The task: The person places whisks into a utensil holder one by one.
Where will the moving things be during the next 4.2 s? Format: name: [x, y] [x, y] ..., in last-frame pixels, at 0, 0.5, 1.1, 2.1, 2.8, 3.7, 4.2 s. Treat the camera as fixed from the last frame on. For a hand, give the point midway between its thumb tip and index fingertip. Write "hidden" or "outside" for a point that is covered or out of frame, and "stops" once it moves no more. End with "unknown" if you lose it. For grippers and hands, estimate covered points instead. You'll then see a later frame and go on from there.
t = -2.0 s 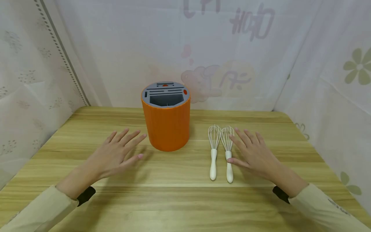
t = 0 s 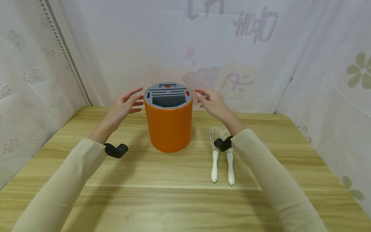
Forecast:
orange utensil holder with gray top: [169, 119] [169, 119] [169, 119] [172, 121] [176, 127] [180, 135] [182, 138]
left hand: [136, 89] [142, 89] [142, 89] [145, 92] [148, 98] [151, 106] [153, 110]
right hand: [191, 92] [185, 89] [185, 90] [190, 94] [195, 99] [202, 107] [205, 111]

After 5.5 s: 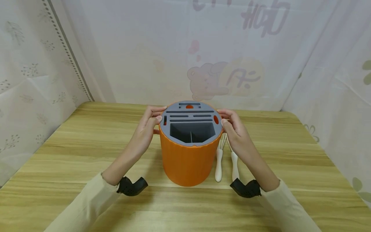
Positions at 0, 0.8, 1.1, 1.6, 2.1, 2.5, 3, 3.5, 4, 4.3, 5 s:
right hand: [215, 116] [215, 116] [216, 117] [215, 116] [215, 116] [223, 112] [234, 114] [230, 126] [228, 129] stops

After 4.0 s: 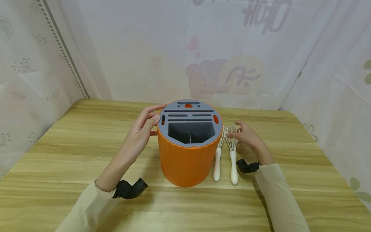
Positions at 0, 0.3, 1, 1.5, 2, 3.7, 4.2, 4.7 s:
white whisk: [233, 153] [234, 153] [235, 153] [239, 149] [246, 142] hidden hidden [227, 126]
right hand: [227, 128] [227, 129] [229, 128] [236, 121] [248, 109] unknown

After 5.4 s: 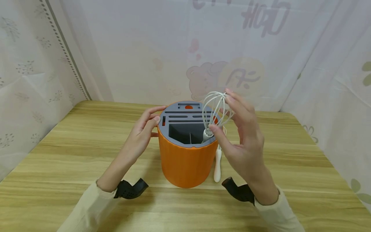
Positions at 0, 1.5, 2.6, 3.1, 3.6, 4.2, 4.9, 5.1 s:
white whisk: [212, 122] [204, 128] [196, 131] stops
right hand: [215, 114] [204, 126] [220, 123] [232, 110] [230, 108] [220, 118] [215, 127] [214, 128]

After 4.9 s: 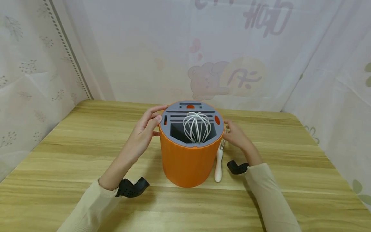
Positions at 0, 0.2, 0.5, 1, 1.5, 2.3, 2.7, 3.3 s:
white whisk: [220, 152] [220, 152] [220, 152] [220, 152] [221, 151] [224, 147] [226, 143] [232, 136]
right hand: [216, 127] [215, 128] [214, 129] [215, 128] [216, 126] [221, 120] [226, 116] [232, 108]

